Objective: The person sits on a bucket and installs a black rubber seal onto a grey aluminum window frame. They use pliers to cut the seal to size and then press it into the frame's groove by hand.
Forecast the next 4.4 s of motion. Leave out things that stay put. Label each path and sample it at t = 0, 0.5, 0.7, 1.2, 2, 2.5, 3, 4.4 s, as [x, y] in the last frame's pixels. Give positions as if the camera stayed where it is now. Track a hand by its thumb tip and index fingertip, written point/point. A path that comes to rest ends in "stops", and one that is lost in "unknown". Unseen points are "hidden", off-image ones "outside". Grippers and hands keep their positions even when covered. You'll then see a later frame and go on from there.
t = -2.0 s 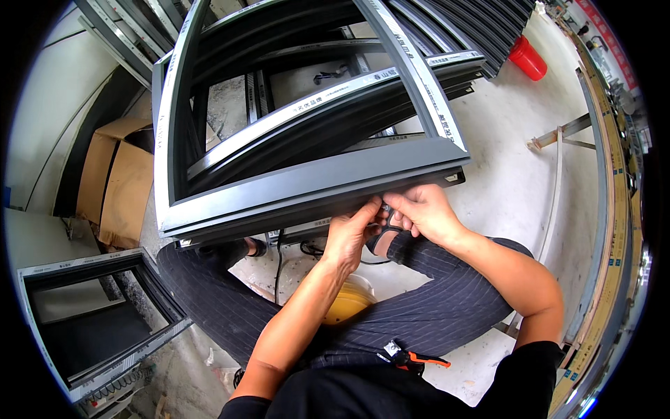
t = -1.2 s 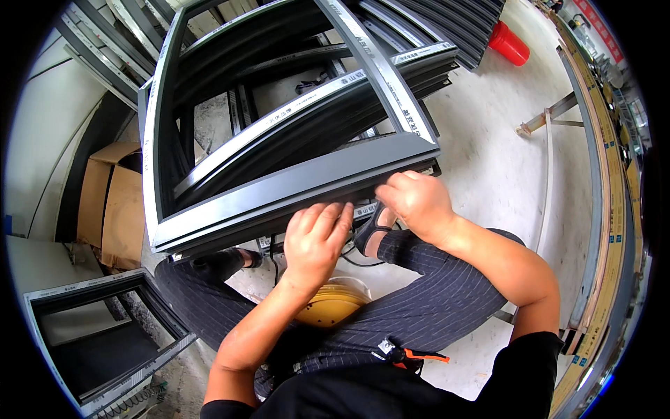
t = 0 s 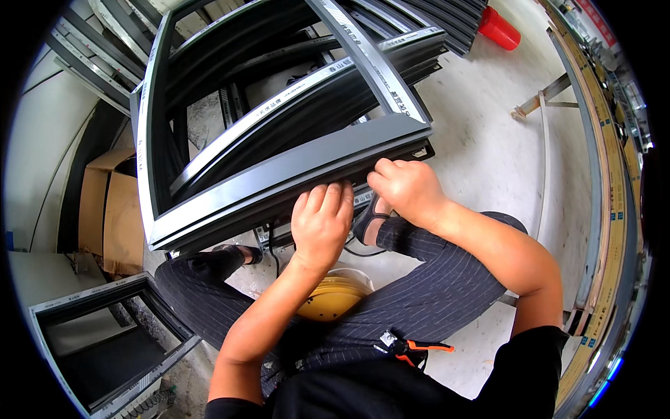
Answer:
grey aluminum window frame: [272, 110] [279, 108] [279, 108] [273, 110] [255, 118] [260, 113] [220, 117] [166, 170]
left hand: [345, 203]/[349, 187] [346, 207]/[349, 193] [350, 205]/[355, 191] [304, 231]/[302, 222] [286, 213]/[295, 213] [263, 223]/[278, 228] [312, 204]/[323, 209] [188, 336]/[160, 320]
right hand: [383, 192]/[386, 186] [383, 190]/[385, 189] [381, 193]/[383, 189] [372, 202]/[377, 206] [344, 231]/[322, 213] [335, 238]/[325, 227] [347, 199]/[330, 186] [189, 291]/[200, 265]

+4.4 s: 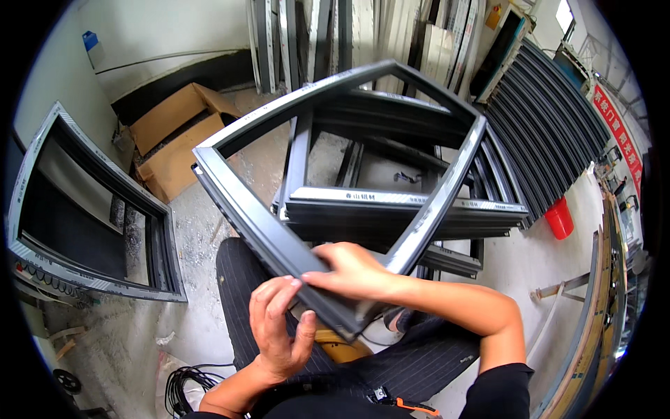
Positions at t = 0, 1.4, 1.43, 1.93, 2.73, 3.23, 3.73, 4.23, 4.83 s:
grey aluminum window frame: [351, 183] [255, 210] [257, 211] [264, 208] [273, 205] [240, 199] [90, 186] [113, 217] [113, 217]
black rubber seal strip: [322, 330] [322, 330] [322, 330] [322, 330] [322, 330] [322, 330] [322, 330] [322, 330] [351, 291]
left hand: [303, 312]/[291, 284] [146, 261]/[150, 267] [148, 261]/[152, 266] [208, 281]/[219, 280] [203, 293]/[203, 300] [198, 284]/[214, 278] [157, 287]/[165, 279] [169, 256]/[178, 252] [299, 264]/[294, 265]
right hand: [304, 277]/[315, 264] [439, 261]/[453, 262] [439, 259]/[454, 262] [352, 243]/[380, 231] [365, 162]/[347, 177] [301, 148]/[303, 150] [43, 176]/[62, 182] [322, 245]/[327, 254] [390, 290]/[397, 290]

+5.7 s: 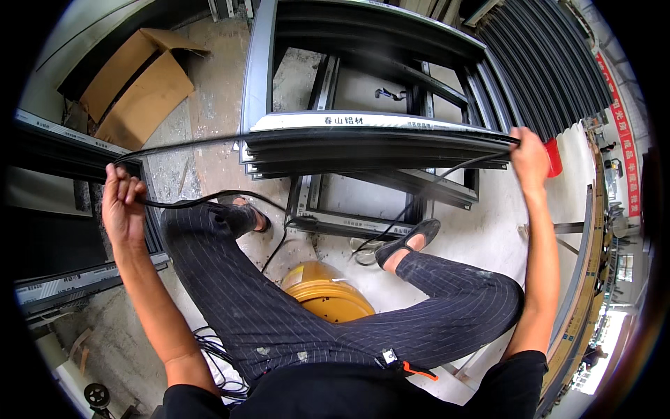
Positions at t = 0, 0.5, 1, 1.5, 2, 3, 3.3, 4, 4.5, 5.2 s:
black rubber seal strip: [236, 141] [404, 214] [309, 186] [210, 212] [306, 193] [335, 254] [345, 265] [369, 271] [363, 283] [353, 268]
orange-handled pliers: [405, 366] [405, 366] [405, 366] [405, 366] [426, 373] [381, 332] [378, 325] [411, 271] [406, 270] [366, 300]
left hand: [106, 166]/[119, 174] [333, 219]/[370, 236] [139, 156]/[139, 152] [111, 130]/[142, 130] [302, 199]/[313, 198] [333, 264]/[344, 265] [340, 272]/[349, 275] [357, 292]/[356, 289] [341, 303]/[341, 305] [337, 291]/[336, 283]
right hand: [517, 133]/[520, 136] [477, 186]/[437, 174] [464, 204]/[476, 208] [430, 261]/[424, 248] [386, 367]/[378, 354] [366, 337]/[365, 305] [366, 343]/[351, 319] [393, 290]/[385, 290] [387, 286]/[388, 278] [364, 318]/[369, 296]

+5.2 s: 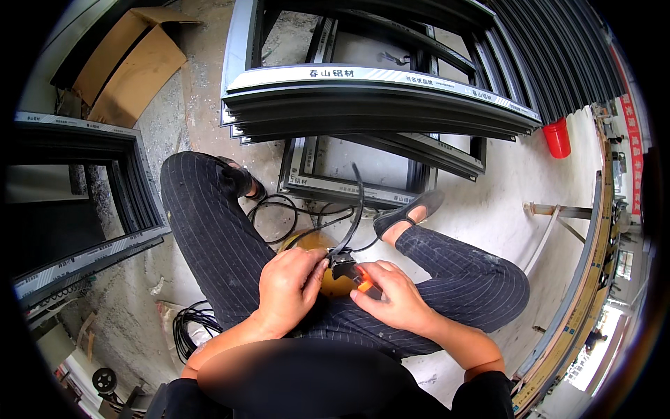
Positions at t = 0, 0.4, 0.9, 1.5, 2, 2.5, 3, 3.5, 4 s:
grey aluminum window frame: [375, 38] [375, 38] [375, 38] [375, 38] [375, 38] [383, 19] [383, 43] [367, 43] [367, 43]
black rubber seal strip: [343, 239] [345, 241] [325, 241] [316, 223] [182, 174] [223, 149] [270, 208] [236, 191] [265, 178]
orange-handled pliers: [357, 275] [357, 278] [374, 265] [387, 345] [391, 340] stops
left hand: [324, 265]/[322, 256] [321, 268]/[324, 260] [315, 257]/[313, 251] [307, 248]/[314, 232] [157, 148]/[182, 142] [228, 110]/[232, 129] [264, 179]/[270, 191] [223, 183]/[242, 178] [256, 173]/[263, 173]
right hand: [355, 295]/[361, 271] [356, 294]/[368, 282] [377, 280]/[386, 267] [385, 361]/[395, 335] [400, 341]/[407, 321] [428, 86]/[435, 76] [446, 108]/[448, 105] [347, 179]/[343, 162] [309, 221]/[310, 217]

